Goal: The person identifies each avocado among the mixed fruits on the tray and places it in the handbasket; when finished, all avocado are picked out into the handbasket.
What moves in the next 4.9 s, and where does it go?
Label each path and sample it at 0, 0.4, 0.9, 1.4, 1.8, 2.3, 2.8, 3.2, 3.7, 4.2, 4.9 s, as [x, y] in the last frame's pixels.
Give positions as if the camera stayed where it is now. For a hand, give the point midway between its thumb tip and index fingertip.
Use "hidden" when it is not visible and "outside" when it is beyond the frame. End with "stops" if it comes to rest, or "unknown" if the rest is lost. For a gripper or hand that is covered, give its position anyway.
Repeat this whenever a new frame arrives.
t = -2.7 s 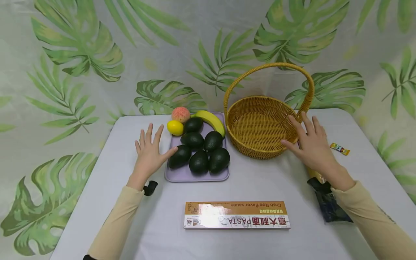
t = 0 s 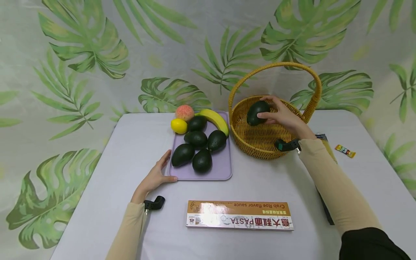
dark green avocado: [202, 161] [202, 161] [202, 161] [202, 161] [202, 161] [202, 161] [202, 162] [207, 164] [248, 138] [278, 120] [274, 117]
right hand: [261, 107] [258, 106] [257, 108] [262, 109] [251, 120] [217, 151] [200, 159] [206, 162] [250, 135] [279, 115] [276, 113]

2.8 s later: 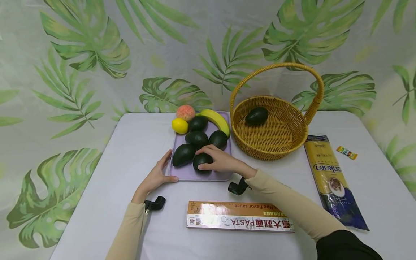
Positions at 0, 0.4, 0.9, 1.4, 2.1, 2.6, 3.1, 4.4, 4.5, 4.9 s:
dark green avocado: [203, 162] [208, 165] [249, 139] [280, 120] [275, 118] [279, 119] stops
right hand: [201, 159] [207, 162] [252, 136] [281, 116] [278, 114] [277, 115] [238, 133] [180, 152] [181, 153] [187, 156]

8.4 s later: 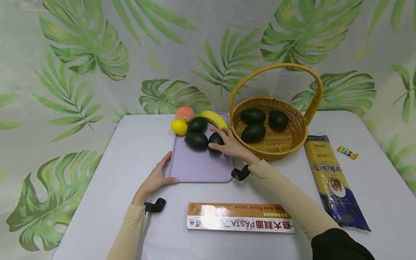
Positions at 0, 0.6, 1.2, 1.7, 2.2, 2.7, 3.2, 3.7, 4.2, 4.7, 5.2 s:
dark green avocado: [216, 143] [216, 148] [251, 137] [280, 127] [273, 129] stops
dark green avocado: [196, 141] [196, 141] [196, 141] [196, 141] [196, 141] [196, 141] [196, 141] [196, 141] [198, 140] [198, 142] [220, 136]
right hand: [213, 137] [213, 144] [249, 135] [279, 124] [272, 127] [276, 122] [249, 128] [210, 136] [197, 138] [198, 142] [221, 136]

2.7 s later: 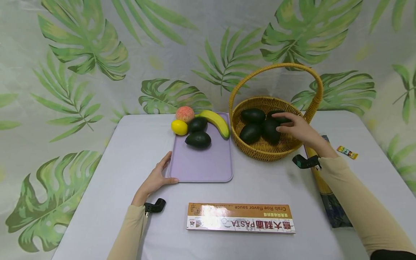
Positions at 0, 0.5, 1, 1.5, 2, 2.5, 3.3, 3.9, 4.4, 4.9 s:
dark green avocado: [198, 139] [198, 139] [198, 139] [198, 140] [198, 142] [220, 136] [266, 136] [262, 144] stops
right hand: [276, 122] [249, 128] [210, 136] [197, 138] [198, 142] [221, 136] [266, 135] [267, 133] [234, 132] [203, 122]

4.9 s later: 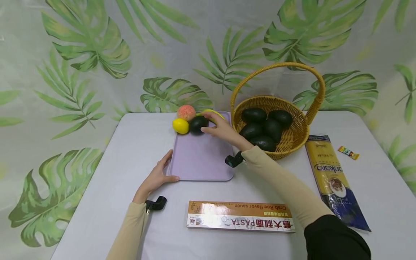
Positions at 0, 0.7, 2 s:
dark green avocado: [198, 125] [197, 125] [270, 131]
right hand: [204, 121] [197, 122] [268, 131]

